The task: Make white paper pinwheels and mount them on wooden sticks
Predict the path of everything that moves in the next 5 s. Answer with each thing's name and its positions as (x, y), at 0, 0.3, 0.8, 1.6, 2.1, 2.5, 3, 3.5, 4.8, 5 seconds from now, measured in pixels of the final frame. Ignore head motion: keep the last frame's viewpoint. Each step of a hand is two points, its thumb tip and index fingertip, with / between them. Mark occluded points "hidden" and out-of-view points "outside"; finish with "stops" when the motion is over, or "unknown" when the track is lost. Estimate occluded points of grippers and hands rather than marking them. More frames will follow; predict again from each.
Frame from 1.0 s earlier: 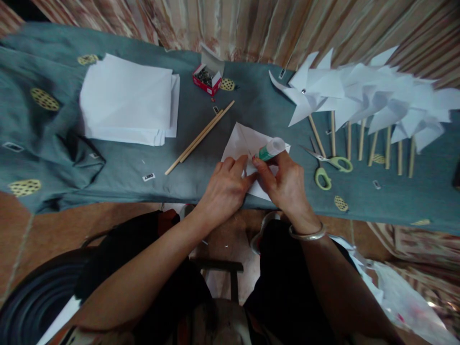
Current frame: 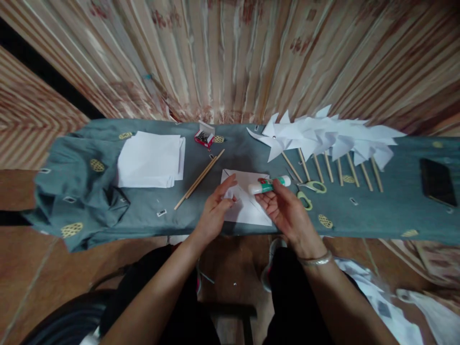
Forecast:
green and white glue stick: (269, 186) (271, 189) (268, 191) (237, 188) (195, 173) stops
white glue stick cap: hidden (232, 192) (240, 196) (221, 196) (198, 188) (183, 182) stops
left hand: (233, 200)/(237, 177) (239, 198)/(241, 185) (246, 205)/(249, 187) (228, 196)/(229, 186) (189, 182)/(188, 171) (250, 228)/(256, 219) (249, 220)/(251, 217) (247, 218)/(249, 217) (247, 222)/(252, 214) (247, 222)/(253, 216)
right hand: (273, 179)/(265, 182) (274, 184)/(271, 187) (272, 191)/(268, 189) (253, 195)/(251, 191) (270, 207)/(263, 199) (268, 212)/(255, 204) (274, 212)/(258, 206) (260, 205)/(256, 205) (249, 200)/(248, 202) (249, 199)/(248, 202)

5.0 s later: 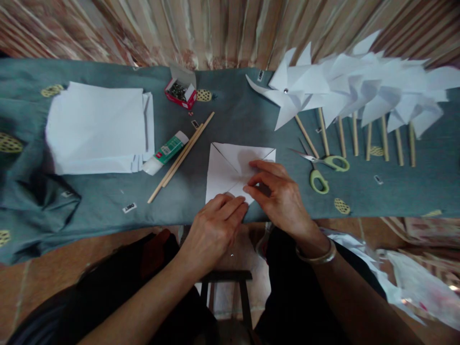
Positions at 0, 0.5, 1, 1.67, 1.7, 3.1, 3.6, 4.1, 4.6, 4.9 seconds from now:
left hand: (245, 216)/(252, 207) (244, 217)/(250, 208) (245, 217)/(249, 208) (245, 213)/(248, 207) (245, 213)/(248, 207) (237, 207)/(238, 208) (233, 212)/(234, 211) (238, 217)/(242, 212) stops
right hand: (247, 185)/(246, 188) (246, 185)/(247, 188) (248, 187)/(238, 185) (262, 175)/(253, 160) (265, 171)/(257, 153) (275, 194)/(259, 176) (273, 201)/(268, 196) (251, 186)/(247, 188) (247, 181)/(242, 184) (246, 181)/(241, 183)

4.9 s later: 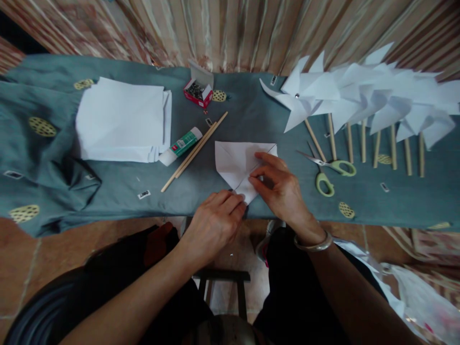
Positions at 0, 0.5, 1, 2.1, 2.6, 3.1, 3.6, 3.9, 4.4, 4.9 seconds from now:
white paper square folded into a pinwheel: (244, 171) (245, 170) (244, 170) (249, 175) (251, 175) (252, 176) (258, 177) stops
left hand: (242, 214)/(246, 208) (242, 213)/(246, 208) (242, 213)/(246, 208) (217, 184)/(223, 183) (254, 215)/(257, 208) (237, 205)/(239, 204) (235, 203)/(239, 201) (245, 211)/(250, 204) (248, 213)/(248, 209) (247, 213)/(248, 210)
right hand: (254, 178)/(249, 179) (254, 179)/(248, 179) (256, 191)/(237, 172) (283, 167)/(277, 158) (285, 191)/(268, 179) (285, 204)/(265, 189) (279, 210)/(270, 208) (275, 203)/(262, 199) (269, 200)/(266, 196) (270, 192)/(264, 189)

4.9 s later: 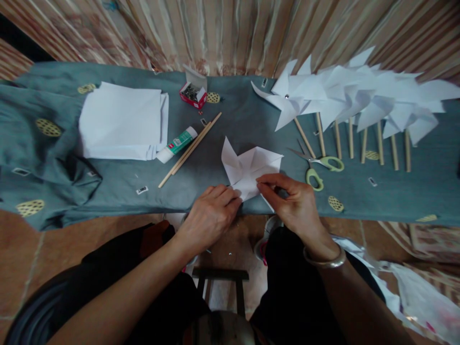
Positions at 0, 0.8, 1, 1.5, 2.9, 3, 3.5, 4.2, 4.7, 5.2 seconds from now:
white paper square folded into a pinwheel: (249, 172) (246, 172) (245, 171) (245, 171) (245, 172) (245, 172) (247, 172) (250, 173) (244, 180) (241, 180)
left hand: (239, 207)/(241, 204) (236, 207)/(238, 204) (235, 208)/(238, 204) (235, 208)/(238, 204) (234, 206)/(237, 204) (234, 203)/(238, 200) (237, 202)/(242, 199) (232, 201)/(238, 195) (208, 178)/(221, 170) (244, 212)/(243, 210)
right hand: (260, 186)/(255, 184) (253, 177)/(248, 179) (254, 177)/(246, 177) (252, 177)/(248, 176) (251, 191)/(237, 174) (252, 192)/(237, 173) (259, 187)/(245, 171) (275, 165)/(270, 144) (274, 181)/(272, 173) (280, 195)/(264, 183)

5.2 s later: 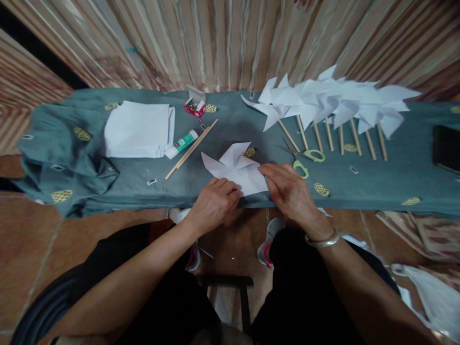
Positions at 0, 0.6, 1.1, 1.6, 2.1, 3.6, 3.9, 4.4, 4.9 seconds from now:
left hand: (239, 197)/(239, 197) (234, 195)/(234, 196) (235, 200)/(234, 201) (233, 198)/(231, 202) (233, 199)/(231, 202) (226, 190)/(226, 191) (205, 174)/(211, 175) (216, 186)/(212, 179) (227, 165)/(233, 165)
right hand: (267, 179)/(255, 171) (257, 184)/(249, 178) (244, 175)/(243, 178) (241, 175)/(240, 178) (241, 176)/(238, 175) (245, 183)/(230, 175) (241, 194)/(231, 175) (245, 181)/(230, 176) (247, 176)/(232, 171)

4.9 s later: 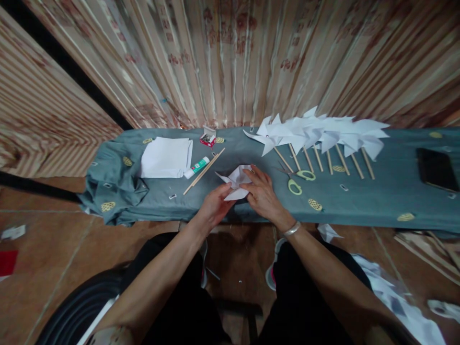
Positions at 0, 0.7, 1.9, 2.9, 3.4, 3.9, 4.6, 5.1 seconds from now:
white paper square folded into a pinwheel: (236, 183) (236, 172) (239, 167) (157, 147) (151, 146) (155, 148) (204, 149) (212, 150)
small metal thumbtack: hidden hidden hidden hidden hidden (216, 148) (246, 177) (241, 178)
left hand: (233, 183)/(237, 183) (239, 178)/(239, 175) (239, 171)/(235, 168) (162, 150)/(156, 148) (154, 151)/(148, 149) (159, 149)/(156, 149) (208, 153)/(204, 152) (216, 155)/(212, 153)
right hand: (250, 192)/(237, 189) (242, 200)/(236, 177) (261, 177)/(257, 162) (234, 171)/(230, 169) (211, 150)/(212, 151) (217, 150)/(215, 153) (248, 180)/(245, 180) (241, 177)/(240, 180)

